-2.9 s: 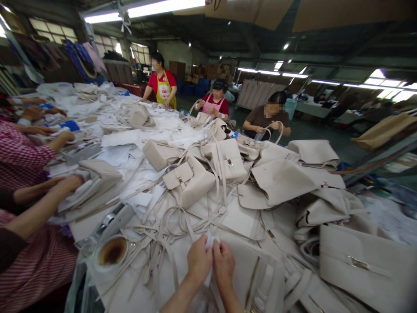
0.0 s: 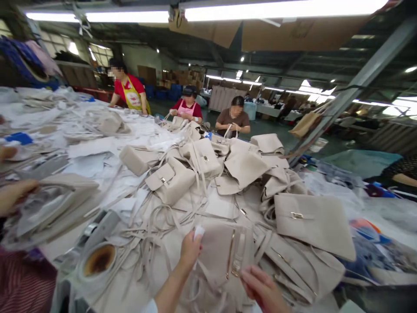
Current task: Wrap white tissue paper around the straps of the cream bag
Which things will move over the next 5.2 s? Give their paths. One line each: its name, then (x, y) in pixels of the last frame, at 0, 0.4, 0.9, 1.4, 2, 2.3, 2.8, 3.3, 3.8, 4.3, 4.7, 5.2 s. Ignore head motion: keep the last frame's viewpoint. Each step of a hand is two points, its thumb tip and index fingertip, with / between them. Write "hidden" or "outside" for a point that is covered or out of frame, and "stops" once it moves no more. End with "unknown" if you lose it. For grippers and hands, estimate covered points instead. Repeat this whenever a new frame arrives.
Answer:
cream bag: (222, 256) (227, 256) (231, 256) (232, 256) (232, 258) (220, 229) (225, 256) (228, 255) (226, 265) stops
white tissue paper: (197, 235) (199, 238) (199, 247) (200, 241) (200, 244) (198, 250) (194, 261) (196, 254) (193, 256) stops
left hand: (202, 235)/(201, 241) (202, 237)/(201, 244) (197, 230)/(201, 243) (199, 231)/(203, 245) (197, 234)/(201, 248) (195, 236)/(196, 246) (197, 243)/(196, 249) (196, 245)/(200, 251) (195, 257)/(199, 260) unknown

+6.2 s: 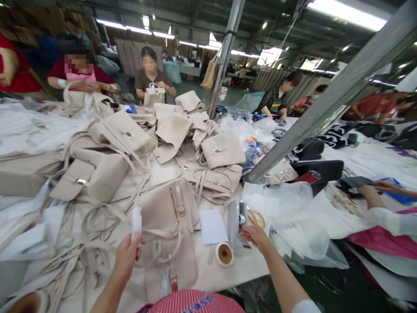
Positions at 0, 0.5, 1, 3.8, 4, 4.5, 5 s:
white tissue paper: (137, 225) (136, 223) (142, 231) (141, 237) (141, 244) stops
left hand: (143, 232)/(142, 240) (144, 230)/(141, 240) (147, 242)/(145, 242) (143, 247)/(124, 249) (142, 254)/(120, 260) (142, 264)/(129, 256) (143, 259)/(143, 246)
right hand: (243, 225)/(244, 231) (242, 271)/(250, 284) (144, 250)/(151, 253) (132, 264)/(132, 269) (136, 252)/(132, 267) (131, 255)/(124, 250) (142, 262)/(130, 241)

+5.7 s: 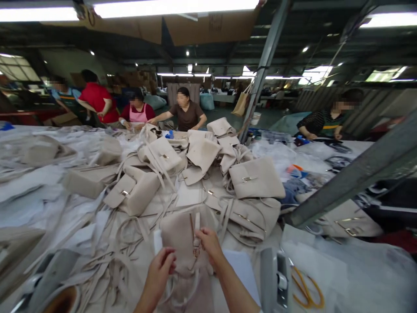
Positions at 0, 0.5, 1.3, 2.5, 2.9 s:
cream bag: (186, 239) (193, 232) (196, 237) (192, 241) (187, 242)
white tissue paper: hidden hidden hidden (262, 248) (209, 253)
left hand: (175, 252)/(174, 252) (210, 238)/(208, 240) (204, 237)/(202, 242) (202, 241)/(201, 248) (206, 252)/(203, 250)
right hand: (196, 229)/(197, 238) (205, 241)/(199, 236) (276, 296)/(272, 300) (269, 245)/(263, 245) (209, 246)/(206, 245)

